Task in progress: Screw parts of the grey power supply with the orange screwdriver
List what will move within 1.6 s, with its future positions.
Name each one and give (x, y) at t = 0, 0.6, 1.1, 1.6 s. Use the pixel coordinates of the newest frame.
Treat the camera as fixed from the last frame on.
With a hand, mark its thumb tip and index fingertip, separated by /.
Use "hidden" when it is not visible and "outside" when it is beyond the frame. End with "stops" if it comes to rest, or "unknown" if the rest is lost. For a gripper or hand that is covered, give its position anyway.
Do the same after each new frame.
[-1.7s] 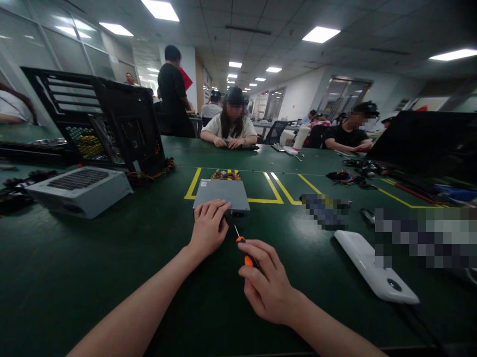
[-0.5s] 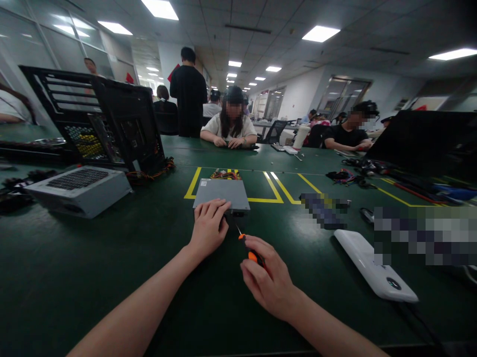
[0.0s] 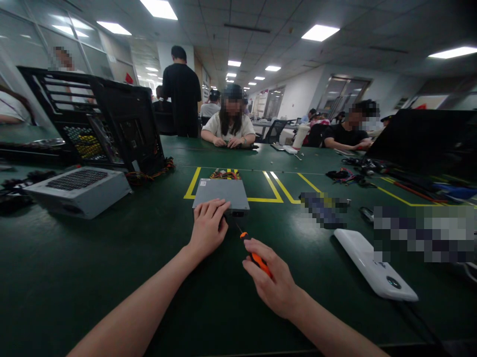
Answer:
orange and black screwdriver: (253, 253) (253, 252) (251, 250) (262, 257)
left hand: (223, 218)/(231, 204) (223, 218)/(231, 205) (223, 218)/(232, 204) (244, 245)/(255, 243)
right hand: (252, 265)/(241, 262) (254, 265)/(243, 264) (252, 275)/(241, 271) (265, 274)/(269, 264)

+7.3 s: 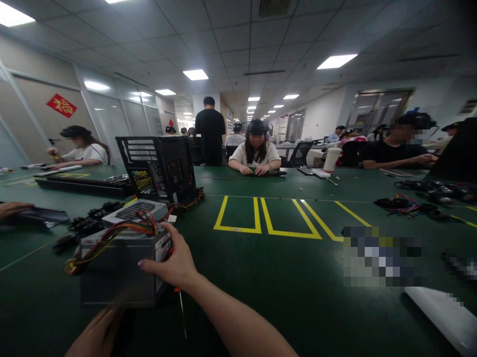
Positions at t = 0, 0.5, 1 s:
orange and black screwdriver: (179, 294) (179, 305) (172, 312)
grey power supply with plain top: (123, 266) (124, 276) (126, 275)
left hand: (114, 317)/(124, 307) (119, 314)/(133, 302) (118, 314)/(130, 300)
right hand: (139, 270)/(163, 224) (144, 275)/(172, 225) (147, 274)/(174, 228)

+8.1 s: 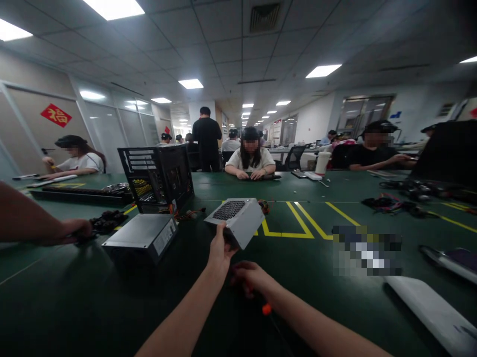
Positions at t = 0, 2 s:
grey power supply with top fan grille: (236, 221) (266, 247)
left hand: (225, 224)/(230, 230) (259, 264)/(257, 263)

